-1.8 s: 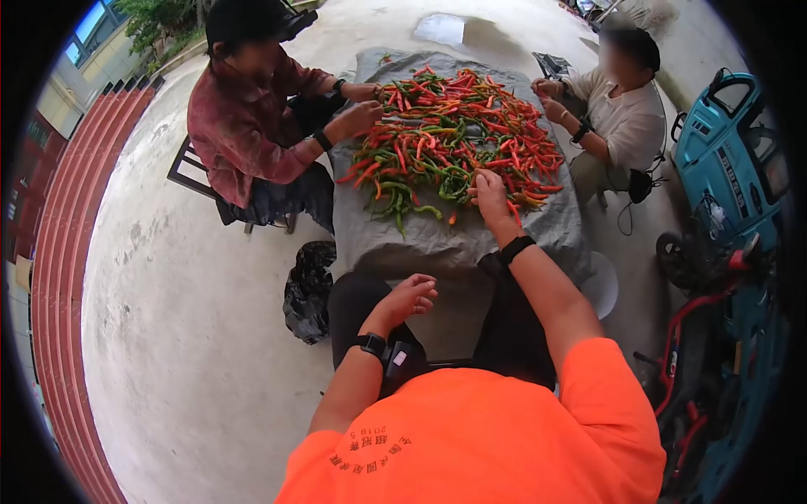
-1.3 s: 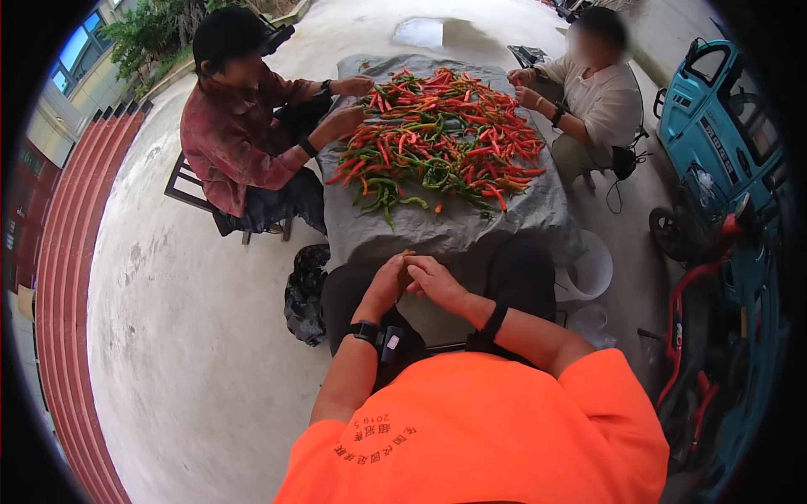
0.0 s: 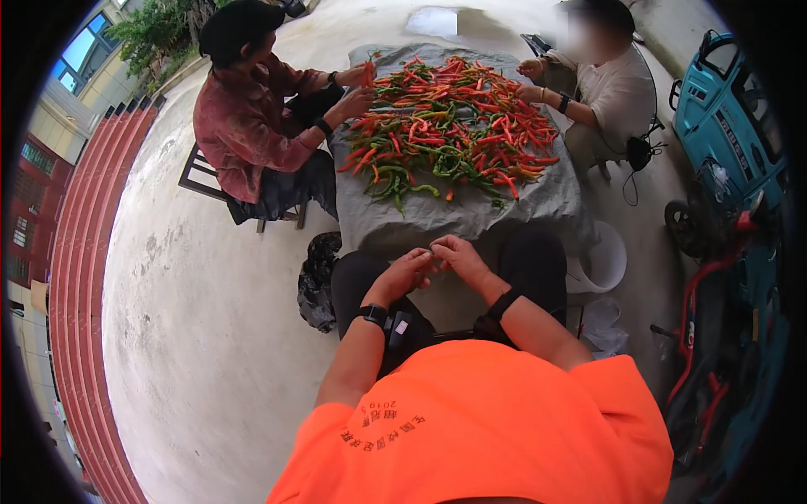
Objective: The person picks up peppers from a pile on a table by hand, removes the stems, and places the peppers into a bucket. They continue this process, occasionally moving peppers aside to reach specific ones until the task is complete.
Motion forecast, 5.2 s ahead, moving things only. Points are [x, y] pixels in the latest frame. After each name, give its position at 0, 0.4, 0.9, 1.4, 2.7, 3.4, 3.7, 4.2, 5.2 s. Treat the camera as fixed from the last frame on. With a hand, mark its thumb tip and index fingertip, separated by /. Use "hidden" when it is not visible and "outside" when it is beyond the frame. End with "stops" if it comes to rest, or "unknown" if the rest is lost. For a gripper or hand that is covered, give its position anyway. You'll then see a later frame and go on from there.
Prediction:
bunch of red and orange peppers: [359, 160] [359, 160] [359, 160] [359, 160] [362, 145] [436, 162] [471, 228] [439, 235] [462, 244]
curved red pepper: hidden hidden hidden hidden hidden [449, 158] [476, 236] [486, 242] [479, 258]
left hand: [427, 253]/[434, 257] [441, 252]/[445, 255] [476, 243]/[479, 244] [411, 173]/[411, 176] [365, 150]/[360, 143] [422, 157]/[435, 162] [465, 224]/[471, 225] [441, 229]/[445, 229] [474, 249]/[478, 257]
right hand: [436, 242]/[432, 246] [492, 151]/[487, 154] [494, 246]/[495, 239] [503, 235]/[504, 234] [518, 216]/[520, 217] [519, 207]/[511, 213] [483, 223]/[478, 223] [495, 236]/[488, 232] [483, 241]/[478, 247]

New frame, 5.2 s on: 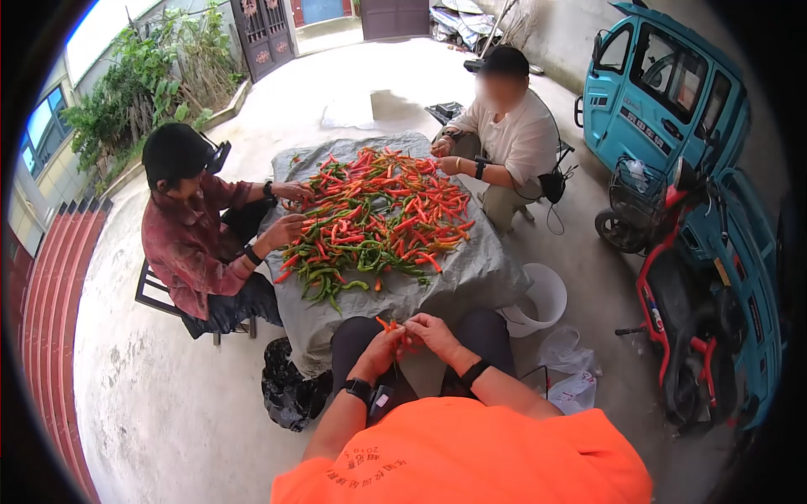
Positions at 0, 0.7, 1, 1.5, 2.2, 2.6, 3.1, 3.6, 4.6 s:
bunch of red and orange peppers: [391, 329] [395, 325] [394, 328] [389, 326] [393, 325] [395, 326] [390, 326] [388, 336] [396, 350]
curved red pepper: [409, 338] [415, 336] [415, 339] [418, 210] hidden hidden hidden hidden hidden
curved orange pepper: hidden hidden hidden hidden hidden [397, 315] [400, 330] [421, 325] hidden
left hand: [403, 331]/[409, 336] [405, 327]/[411, 334] [405, 329]/[413, 334] [386, 317]/[400, 319] [400, 323]/[402, 325] [392, 320]/[394, 320] [389, 320]/[387, 313] [384, 318]/[388, 314] [399, 324]/[403, 324]
right hand: [408, 322]/[406, 328] [415, 323]/[413, 324] [415, 324]/[414, 325] [414, 218]/[418, 214] [406, 315]/[406, 317] [413, 315]/[415, 316] [407, 342]/[409, 343] [437, 317]/[444, 326] [402, 321]/[406, 320]

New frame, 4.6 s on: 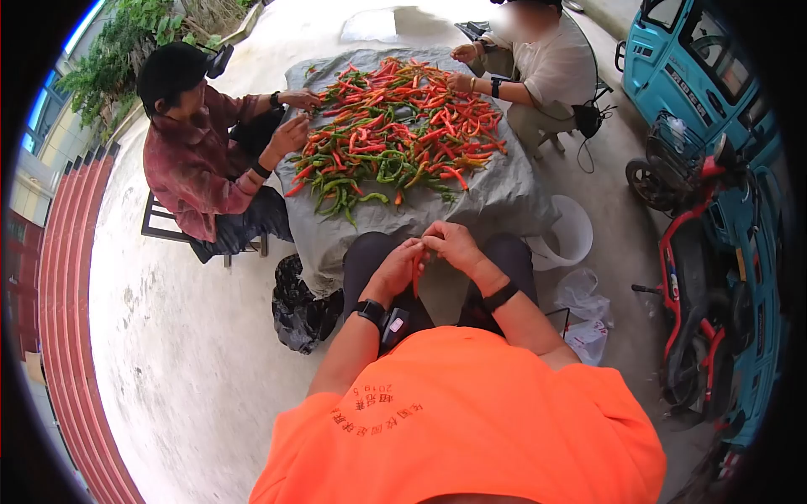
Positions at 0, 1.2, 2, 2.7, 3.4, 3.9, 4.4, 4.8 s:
bunch of red and green peppers: hidden hidden [329, 152] [329, 156] [312, 151] [298, 117] [353, 148] [386, 169]
left hand: [420, 243]/[425, 244] [368, 208]/[364, 198] [338, 168]/[336, 157] [341, 175]/[336, 156] [320, 156]/[317, 152] [314, 124]/[321, 123] [363, 151]/[370, 150] [383, 170]/[392, 170]
right hand: [425, 240]/[428, 239] [464, 232]/[461, 218] [469, 223]/[472, 225] [468, 219]/[472, 223] [469, 220]/[473, 225] [465, 223]/[469, 226] [463, 231]/[465, 227] [414, 191]/[421, 178]

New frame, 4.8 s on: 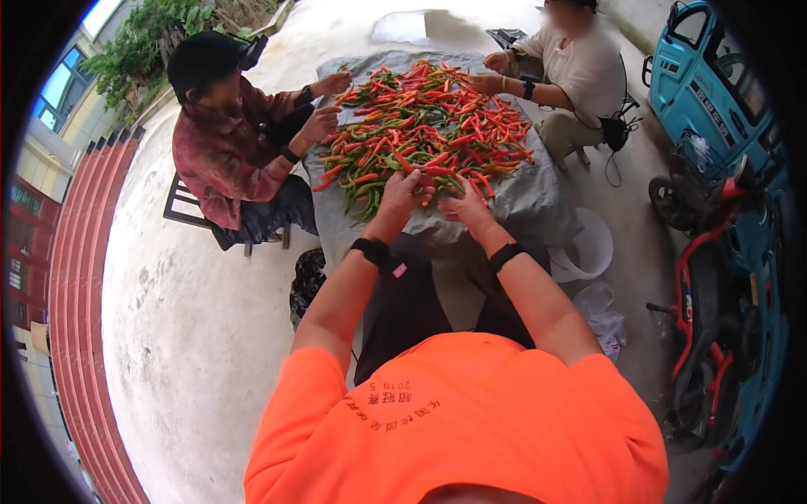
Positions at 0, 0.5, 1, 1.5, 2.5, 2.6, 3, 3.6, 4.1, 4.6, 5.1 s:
bunch of red and green peppers: [417, 170] [407, 192] [407, 206] [414, 208] [408, 205] [409, 205] [410, 203] [422, 212] [416, 210] [420, 216] [414, 214]
curved green pepper: [450, 188] [467, 249] [482, 173] hidden hidden hidden hidden hidden hidden hidden hidden
short green pepper: hidden hidden [433, 211] [437, 215] [452, 211] [456, 215] [475, 175] hidden hidden hidden hidden
long red pepper: hidden hidden [419, 193] [425, 196] [420, 194] [421, 194] [422, 192] [440, 199] [465, 189] hidden hidden
slender red pepper: hidden hidden hidden hidden [426, 202] [427, 201] [427, 199] [441, 211] [438, 206] [438, 215] [462, 225]
left hand: [415, 171]/[423, 172] [404, 191]/[412, 190] [400, 211]/[406, 208] [409, 209]/[416, 207] [402, 207]/[409, 203] [403, 207]/[410, 204] [405, 207]/[410, 204] [417, 214]/[422, 212] [411, 211]/[417, 209] [423, 215]/[429, 212] [419, 215]/[424, 213]
right hand: [444, 194]/[451, 181] [470, 227]/[463, 229] [478, 176]/[489, 162] [437, 221]/[437, 209] [466, 199]/[461, 204] [468, 203]/[463, 209] [477, 169]/[477, 171] [455, 183]/[451, 185] [491, 183]/[486, 187] [444, 216]/[445, 209] [464, 231]/[462, 222]

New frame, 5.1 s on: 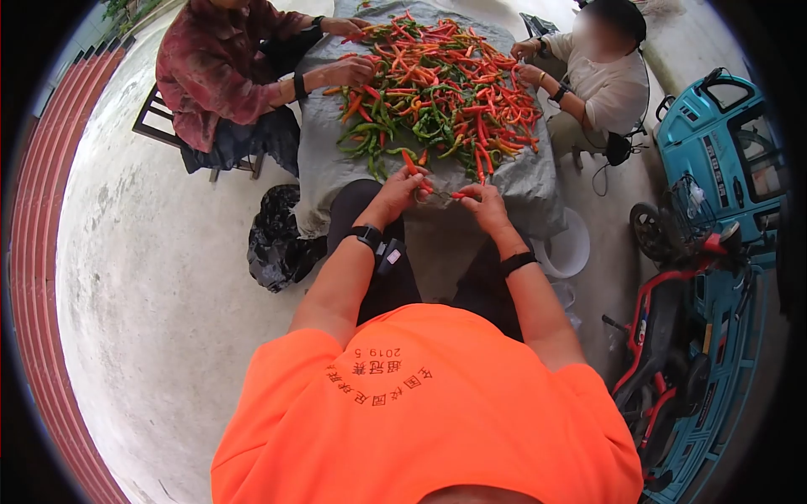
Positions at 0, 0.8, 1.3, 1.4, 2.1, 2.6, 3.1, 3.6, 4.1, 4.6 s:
thin green pepper: hidden hidden [423, 171] [432, 174] [449, 202] [468, 201] hidden hidden hidden hidden
long curved green pepper: hidden hidden hidden hidden hidden hidden hidden [457, 295] [445, 302] [436, 307]
left hand: [421, 173]/[426, 172] [419, 176]/[421, 166] [423, 183]/[422, 163] [425, 188]/[429, 169] [440, 202]/[440, 208] [435, 209]/[434, 200] [413, 192]/[405, 185] [422, 177]/[414, 177] [425, 170]/[421, 172] [425, 170]/[422, 173]
right hand: [461, 201]/[461, 191] [445, 195]/[442, 201] [467, 166]/[461, 171] [454, 174]/[447, 179] [468, 198]/[462, 198] [482, 179]/[479, 181] [465, 220]/[462, 218] [481, 266]/[482, 270] [448, 273]/[449, 281] [449, 291]/[443, 301]

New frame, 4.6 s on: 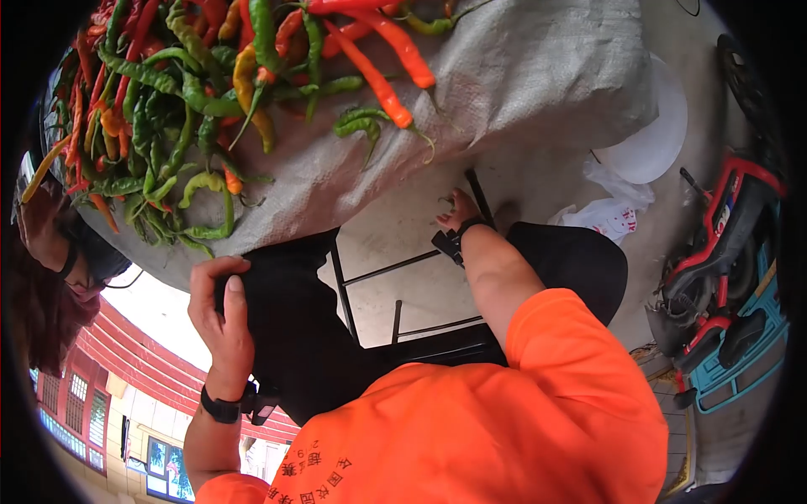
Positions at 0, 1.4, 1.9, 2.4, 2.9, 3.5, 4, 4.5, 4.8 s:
long curved green pepper: [446, 202] hidden [292, 430] [367, 425] [368, 439] [359, 450] [382, 447] hidden hidden
left hand: [234, 280]/[240, 268] [248, 287]/[235, 268] [300, 363]/[295, 353] [357, 396]/[370, 391] [368, 422]/[358, 401] [369, 424]/[357, 406] [373, 416]/[372, 398] [303, 428]/[306, 406] [201, 278]/[174, 254]
right hand: [455, 188]/[453, 196] [472, 479]/[519, 450] [308, 451]/[298, 437] [353, 408]/[351, 393] [357, 431]/[353, 419] [361, 429]/[364, 421] [391, 422]/[397, 415] [282, 487]/[260, 434] [267, 436]/[258, 396]

